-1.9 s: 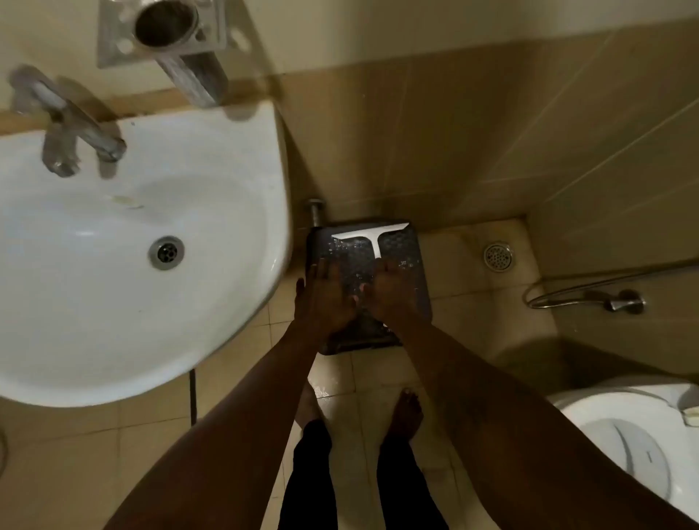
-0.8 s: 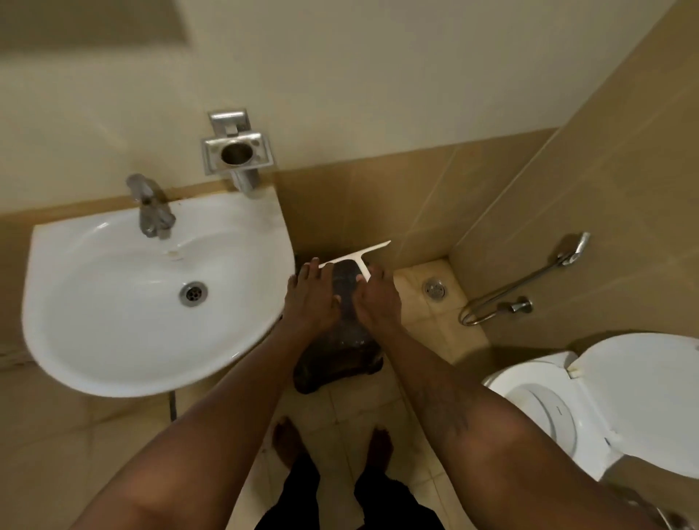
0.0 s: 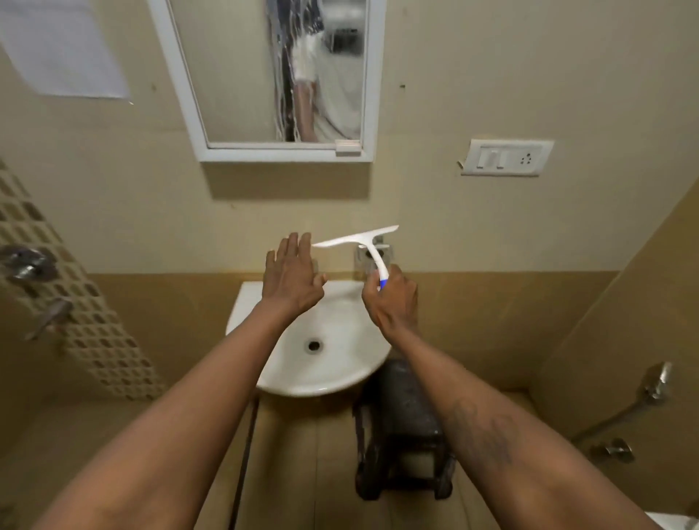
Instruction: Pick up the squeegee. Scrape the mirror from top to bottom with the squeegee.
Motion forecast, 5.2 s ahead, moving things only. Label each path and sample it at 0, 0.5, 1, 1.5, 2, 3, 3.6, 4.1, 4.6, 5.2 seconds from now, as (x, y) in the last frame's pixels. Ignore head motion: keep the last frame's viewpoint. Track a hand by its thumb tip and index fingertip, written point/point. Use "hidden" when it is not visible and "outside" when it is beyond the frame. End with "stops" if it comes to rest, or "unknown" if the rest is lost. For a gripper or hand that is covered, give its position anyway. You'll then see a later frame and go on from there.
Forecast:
white squeegee with blue blade: (367, 243) (321, 74) outside outside outside outside outside outside outside outside
left hand: (318, 268)/(298, 227) (204, 111)/(161, 45) outside outside outside outside outside outside outside outside
right hand: (375, 267)/(379, 274) (312, 118)/(317, 137) outside outside outside (297, 23)/(308, 25) outside outside outside outside

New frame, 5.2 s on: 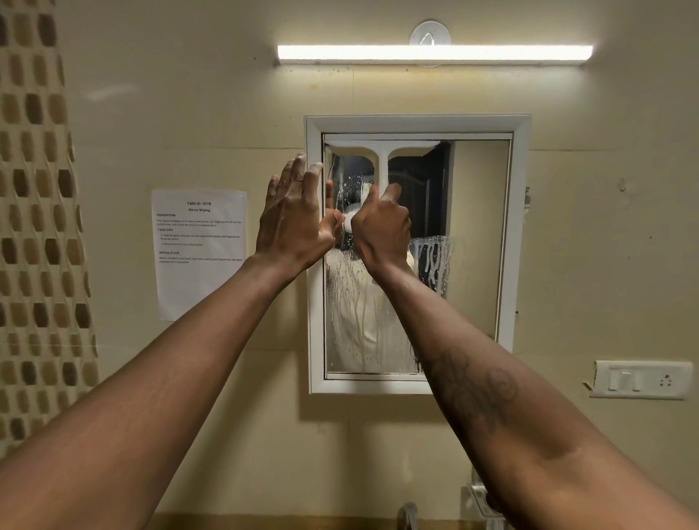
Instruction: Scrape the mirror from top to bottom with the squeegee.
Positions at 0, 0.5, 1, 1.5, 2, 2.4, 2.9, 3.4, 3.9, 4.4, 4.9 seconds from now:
white squeegee with blue blade: (383, 153) (381, 193) (379, 250) (378, 298) (381, 268) (379, 283) (377, 323) (377, 362) (376, 388) (377, 390) (409, 376)
left hand: (335, 214)/(316, 166) (342, 232)/(324, 192) (338, 261)/(324, 222) (336, 279)/(324, 238) (304, 290)/(309, 243) (302, 304)/(308, 260) (318, 323)/(315, 287) (314, 353)/(313, 316) (316, 366)/(319, 331) (315, 371)/(321, 337) (328, 341)/(330, 303)
right hand: (375, 188)/(381, 193) (373, 233)/(380, 240) (370, 291)/(385, 283) (373, 340)/(391, 316) (375, 308)/(389, 295) (373, 329)/(387, 317) (371, 368)/(385, 362) (372, 410)/(379, 414) (368, 434)/(375, 443) (373, 436)/(380, 447) (407, 420)/(411, 435)

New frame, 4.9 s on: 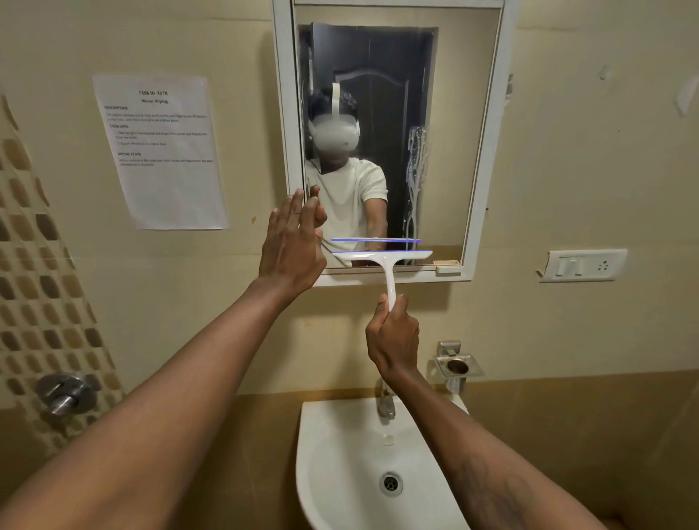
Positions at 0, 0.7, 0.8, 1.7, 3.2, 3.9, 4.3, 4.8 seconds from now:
white squeegee with blue blade: (388, 263) (438, 106) (444, 73) (444, 18) (436, 152) (435, 182) (433, 176) (430, 206)
left hand: (312, 233)/(312, 197) (359, 126)/(353, 78) (364, 102)/(357, 50) (371, 64)/(368, 7) (376, 151)/(371, 119) (374, 172)/(371, 133) (370, 175)/(366, 137) (374, 194)/(371, 156)
right hand: (386, 299)/(390, 311) (432, 144)/(434, 158) (433, 118)/(436, 132) (436, 66)/(440, 75) (429, 193)/(437, 201) (429, 222)/(433, 227) (429, 217)/(434, 223) (427, 245)/(434, 246)

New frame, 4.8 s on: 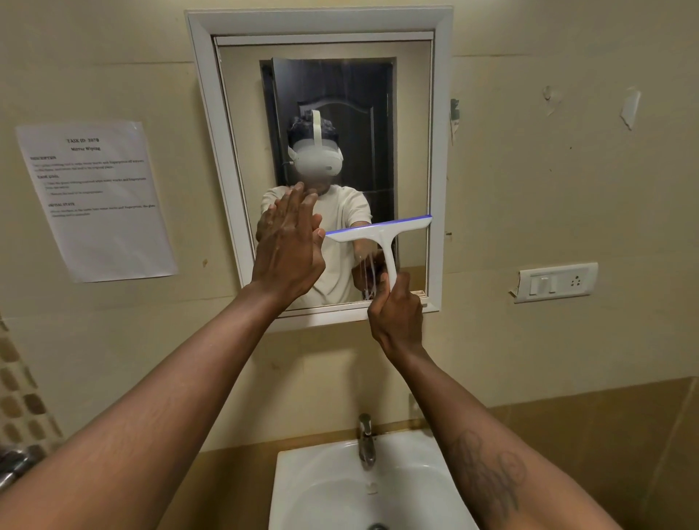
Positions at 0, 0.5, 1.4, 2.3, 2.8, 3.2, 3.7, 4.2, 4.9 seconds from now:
white squeegee with blue blade: (384, 238) (386, 260) (386, 296) (386, 311) (379, 315) (375, 314) (373, 340) (367, 265) (373, 75)
left hand: (320, 232)/(312, 193) (319, 248)/(315, 209) (325, 272)/(321, 233) (330, 286)/(324, 246) (321, 293)/(316, 254) (312, 301)/(308, 264) (309, 336)/(304, 296) (289, 289)/(281, 251) (281, 117)/(264, 60)
right hand: (385, 279)/(393, 280) (384, 301)/(392, 299) (387, 335)/(393, 343) (388, 345)/(393, 357) (383, 351)/(392, 367) (378, 350)/(388, 366) (386, 374)/(394, 388) (375, 304)/(381, 317) (375, 112)/(378, 129)

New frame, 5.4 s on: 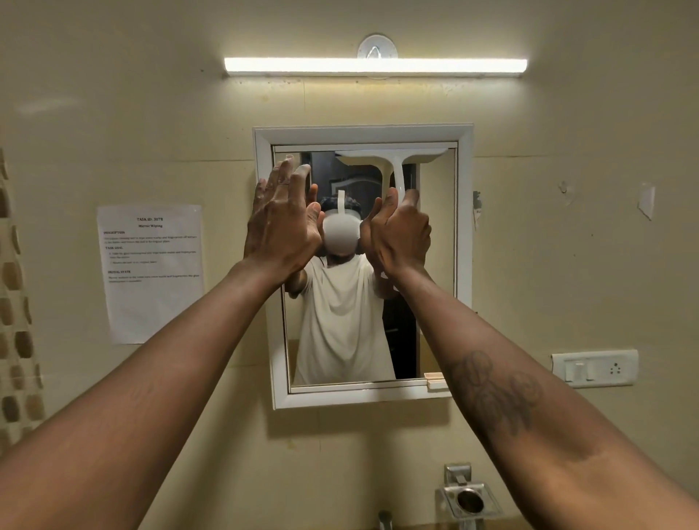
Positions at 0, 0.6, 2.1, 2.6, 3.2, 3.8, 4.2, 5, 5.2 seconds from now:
white squeegee with blue blade: (396, 160) (395, 196) (409, 190) (408, 257) (368, 158) (341, 159) (335, 163) (333, 246) (335, 284)
left hand: (313, 210)/(303, 167) (332, 233)/(315, 194) (339, 246)/(327, 207) (335, 257)/(326, 221) (302, 231)/(289, 191) (275, 229)/(265, 194) (272, 231)/(263, 194) (268, 271)/(263, 237) (265, 286)/(260, 249)
right hand: (396, 190)/(400, 201) (386, 231)/(398, 242) (400, 227)/(409, 236) (404, 292)/(411, 296) (366, 188)/(370, 200) (336, 194)/(345, 199) (328, 198)/(341, 203) (326, 284)/(340, 285) (330, 324)/(347, 318)

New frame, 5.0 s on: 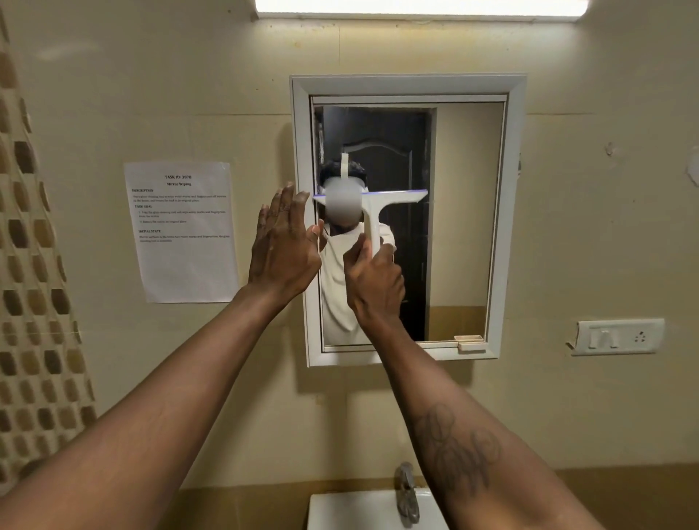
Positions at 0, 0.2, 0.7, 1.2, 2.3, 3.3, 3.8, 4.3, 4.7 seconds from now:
white squeegee with blue blade: (372, 205) (373, 245) (415, 156) (410, 231) (378, 238) (375, 347) (386, 348) (423, 306) (414, 346)
left hand: (310, 229)/(304, 194) (307, 244)/(301, 206) (303, 229)/(297, 190) (328, 251)/(323, 216) (304, 272)/(299, 236) (318, 325)/(313, 290) (318, 331)/(315, 295) (339, 321)/(334, 282) (340, 333)/(336, 294)
right hand: (366, 244)/(377, 246) (368, 284)/(384, 280) (408, 189)/(415, 202) (403, 264)/(411, 279) (372, 278)/(386, 279) (371, 387)/(379, 399) (382, 383)/(387, 397) (417, 345)/(421, 354) (411, 384)/(417, 397)

